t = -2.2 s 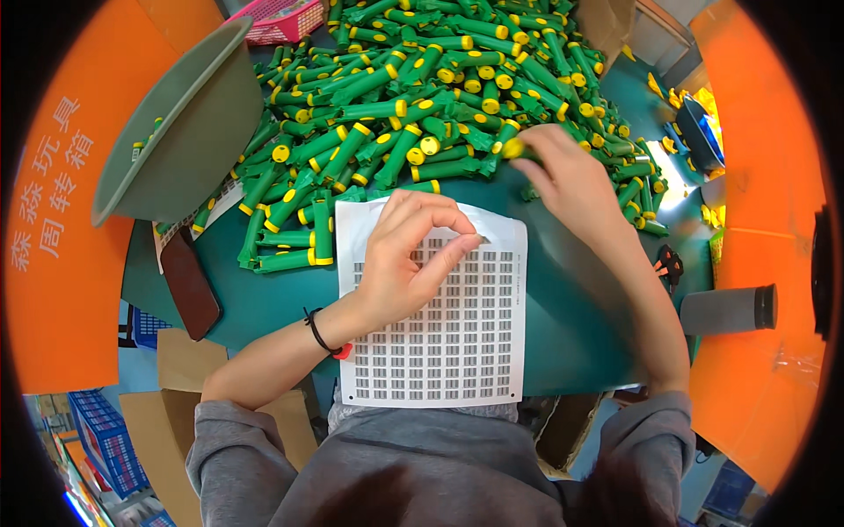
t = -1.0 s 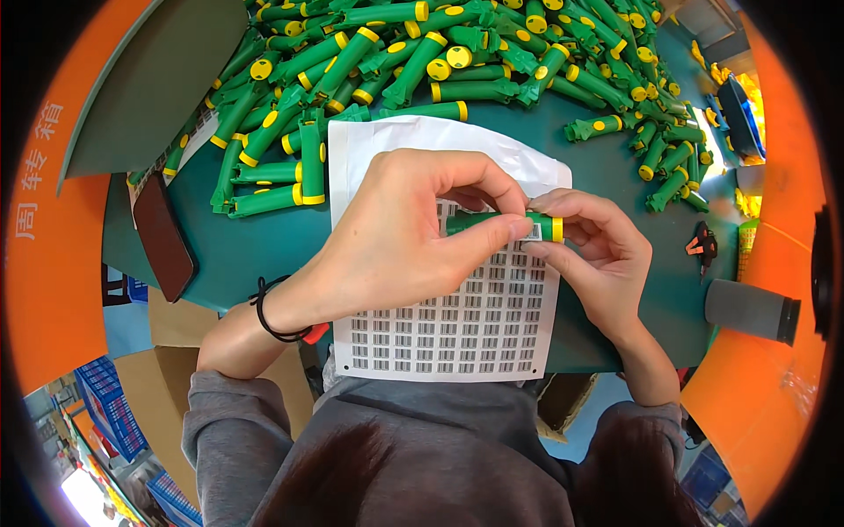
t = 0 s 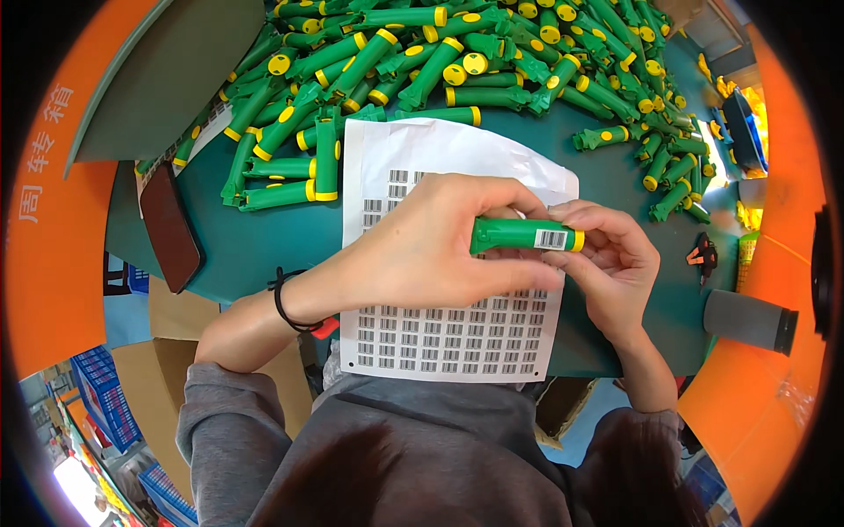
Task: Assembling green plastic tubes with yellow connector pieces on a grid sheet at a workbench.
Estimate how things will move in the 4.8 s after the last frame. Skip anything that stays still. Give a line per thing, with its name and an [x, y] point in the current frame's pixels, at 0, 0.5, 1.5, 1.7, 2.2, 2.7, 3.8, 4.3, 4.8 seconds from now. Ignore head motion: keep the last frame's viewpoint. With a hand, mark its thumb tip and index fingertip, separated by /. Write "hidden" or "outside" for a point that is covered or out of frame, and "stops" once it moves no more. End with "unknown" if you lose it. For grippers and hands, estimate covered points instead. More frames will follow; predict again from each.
white barcode sticker sheet: [452, 257] [452, 257] [476, 262] [475, 258] [469, 264] [476, 255] stops
green tube with yellow cap: [601, 137] [601, 137] [601, 137] [601, 137] [601, 137] [602, 138] [541, 254] [540, 223] [534, 230]
small barcode sticker: hidden hidden hidden hidden [532, 212] [530, 193] [585, 188] [559, 224] [551, 233]
left hand: [541, 271]/[541, 224] [548, 219]/[531, 238] [507, 216]/[535, 177] [510, 219]/[537, 189] [507, 210]/[519, 198] [514, 195]/[510, 180] [550, 188]/[557, 160] [540, 215]/[538, 199] [544, 230]/[540, 224]
right hand: [554, 262]/[569, 222] [544, 260]/[558, 205] [544, 223]/[530, 205] [543, 228]/[533, 208] [565, 206]/[530, 216] [615, 151]/[607, 106] [557, 234]/[519, 200] [565, 244]/[570, 192] [559, 249]/[562, 198]

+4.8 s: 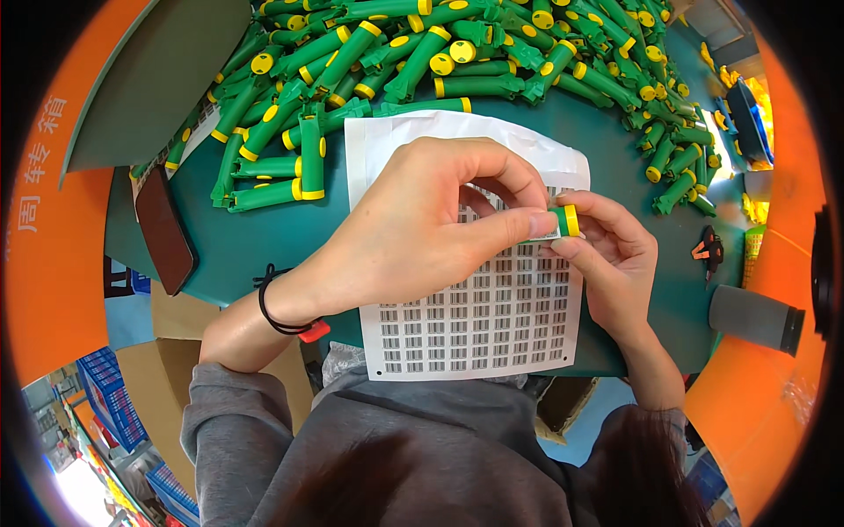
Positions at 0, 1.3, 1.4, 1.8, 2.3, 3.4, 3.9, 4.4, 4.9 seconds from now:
white barcode sticker sheet: [470, 253] [470, 253] [470, 253] [469, 246] [469, 253] [473, 248] [502, 205] [509, 203] [530, 258]
small barcode sticker: [545, 229] [539, 210] [538, 209] hidden hidden hidden hidden hidden hidden
left hand: [538, 226]/[534, 219] [554, 206]/[549, 220] [528, 173]/[521, 187] unknown
right hand: [556, 245]/[558, 191] [554, 251]/[565, 200] [555, 240]/[566, 184] [528, 203]/[552, 148] [559, 201]/[530, 189] [561, 227]/[547, 194] [621, 172]/[626, 181] [633, 181]/[622, 172] [625, 234]/[651, 168]

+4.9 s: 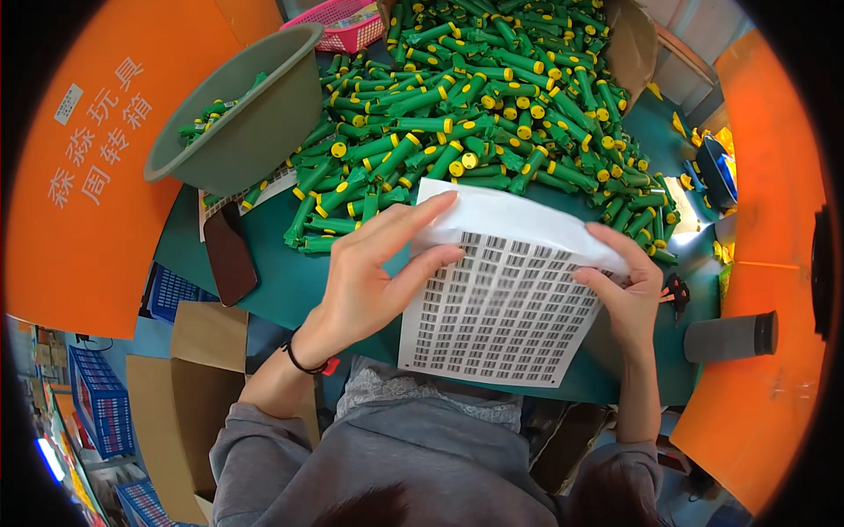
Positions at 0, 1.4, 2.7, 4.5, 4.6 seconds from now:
white barcode sticker sheet: [508, 290] [499, 327] stops
green tube with yellow cap: [444, 197] [444, 197] [492, 262] stops
small barcode sticker: hidden [477, 254] [510, 264] stops
left hand: [446, 258]/[451, 201] [456, 266]/[465, 253] [500, 259]/[497, 255] [496, 260]/[495, 249] [496, 258]/[494, 248]
right hand: [579, 276]/[593, 227] [495, 256]/[493, 252] [508, 282]/[508, 249] stops

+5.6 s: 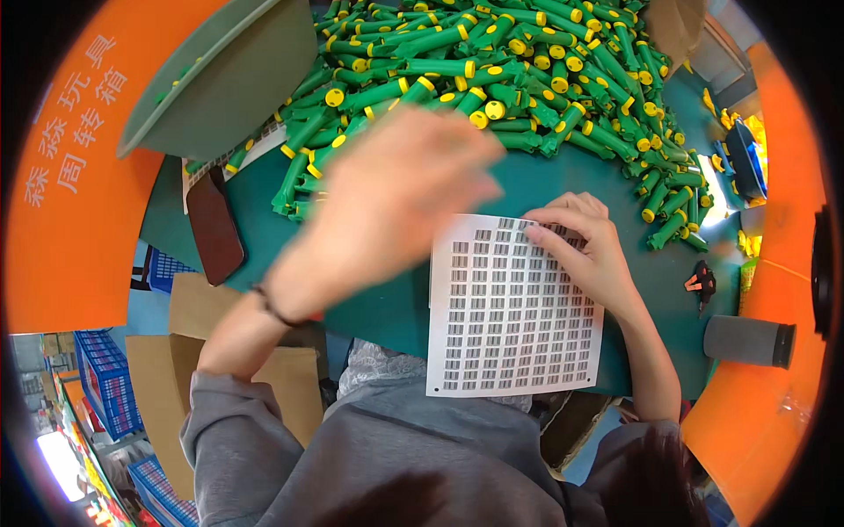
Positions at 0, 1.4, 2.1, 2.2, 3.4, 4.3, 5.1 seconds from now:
green tube with yellow cap: [563, 129] [563, 129] [566, 186] [568, 205] [534, 239] [518, 219] hidden
small barcode sticker: hidden [501, 216] [508, 191] [530, 196] [554, 242] hidden hidden
left hand: [470, 194]/[486, 155] [490, 223]/[488, 211] [487, 192]/[481, 178] [501, 197]/[498, 181] [532, 234]/[531, 223] [521, 205]/[525, 197] [506, 228]/[510, 213]
right hand: [534, 236]/[534, 226] [533, 218]/[534, 217] [568, 227]/[565, 194] [565, 236]/[561, 203] [552, 265]/[553, 221] [545, 251]/[554, 202] [553, 231]/[549, 224]

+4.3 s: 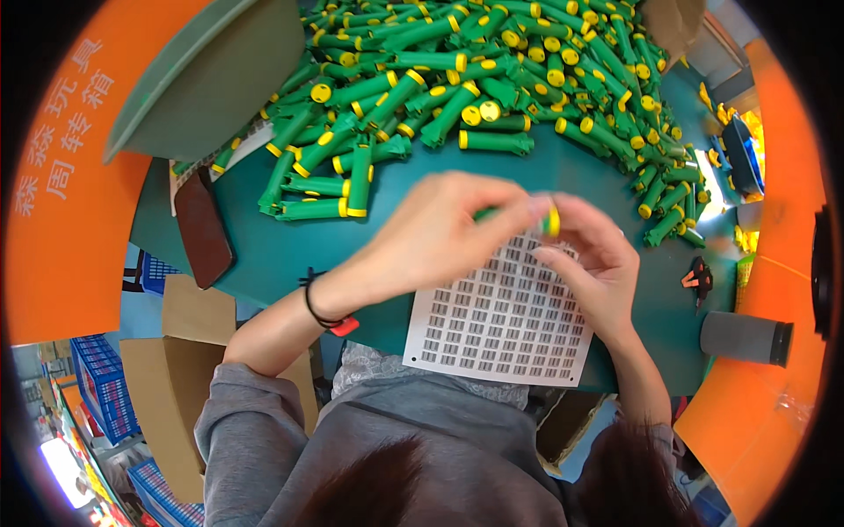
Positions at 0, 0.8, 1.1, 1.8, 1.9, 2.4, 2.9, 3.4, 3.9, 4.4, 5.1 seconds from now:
white barcode sticker sheet: [505, 296] [510, 300] [506, 300] [518, 277] [520, 277] [518, 274] [518, 274] [518, 274] [518, 274] [518, 274] [519, 329]
green tube with yellow cap: [607, 138] [607, 138] [607, 138] [607, 138] [612, 139] [552, 223] [532, 224] [526, 232] [526, 233] [518, 235] outside
small barcode sticker: hidden hidden hidden hidden hidden [554, 168] [560, 231] [554, 237] [551, 237] [534, 240] hidden
left hand: [520, 203]/[524, 195] [504, 226]/[508, 210] [501, 224]/[507, 213] [500, 215]/[507, 208] [500, 213]/[507, 206] [534, 240]/[528, 154] [540, 226]/[538, 215] [538, 234]/[535, 223] [537, 233]/[534, 220] [537, 247]/[523, 213] [248, 20]/[262, 26]
right hand: [543, 250]/[552, 200] [551, 228]/[547, 222] [550, 225]/[546, 221] [575, 175]/[578, 158] [597, 146]/[600, 125] [568, 248]/[576, 210] [555, 256]/[566, 216] [552, 265]/[559, 222] [551, 265]/[558, 220] [545, 259]/[546, 224] [542, 259]/[553, 221]

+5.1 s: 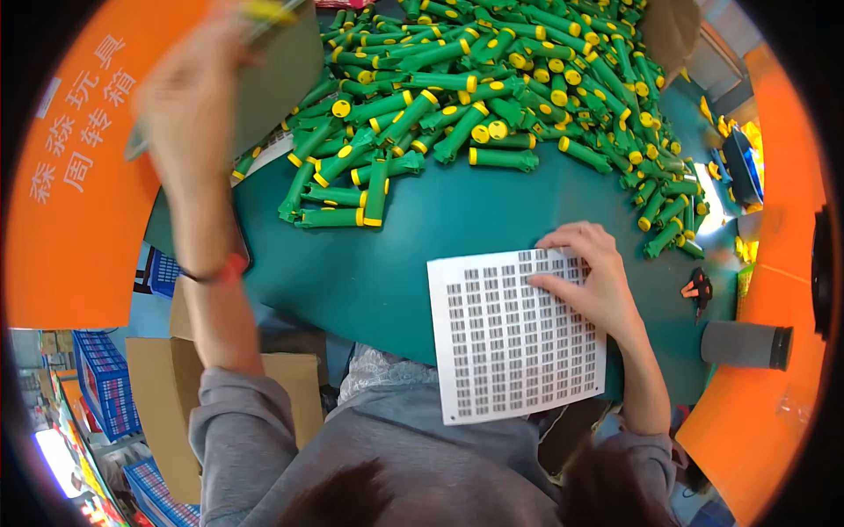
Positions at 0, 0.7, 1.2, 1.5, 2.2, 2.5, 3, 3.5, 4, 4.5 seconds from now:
white barcode sticker sheet: [520, 335] [512, 308] [504, 309] [500, 305] [507, 297] [500, 297] stops
green tube with yellow cap: [585, 155] [585, 155] [585, 155] [585, 155] [584, 152] [578, 194] [526, 235] [523, 243] [525, 247] [498, 194]
small barcode sticker: hidden hidden hidden hidden [536, 220] [532, 182] [546, 245] [544, 249] hidden hidden
left hand: [260, 37]/[272, 43] [513, 244]/[525, 230] [511, 229]/[523, 219] [509, 226]/[519, 216] [521, 217]/[522, 206] [512, 186]/[510, 176] [524, 238]/[524, 228] [525, 241]/[527, 229] [531, 244]/[534, 224] [489, 180]/[498, 183]
right hand: [540, 268]/[551, 230] [557, 233]/[548, 225] [555, 225]/[545, 218] [550, 224]/[541, 217] [568, 155]/[573, 133] [598, 196]/[598, 168] [556, 261]/[559, 222] [549, 272]/[553, 232] [552, 280]/[554, 237] [554, 265]/[565, 214]

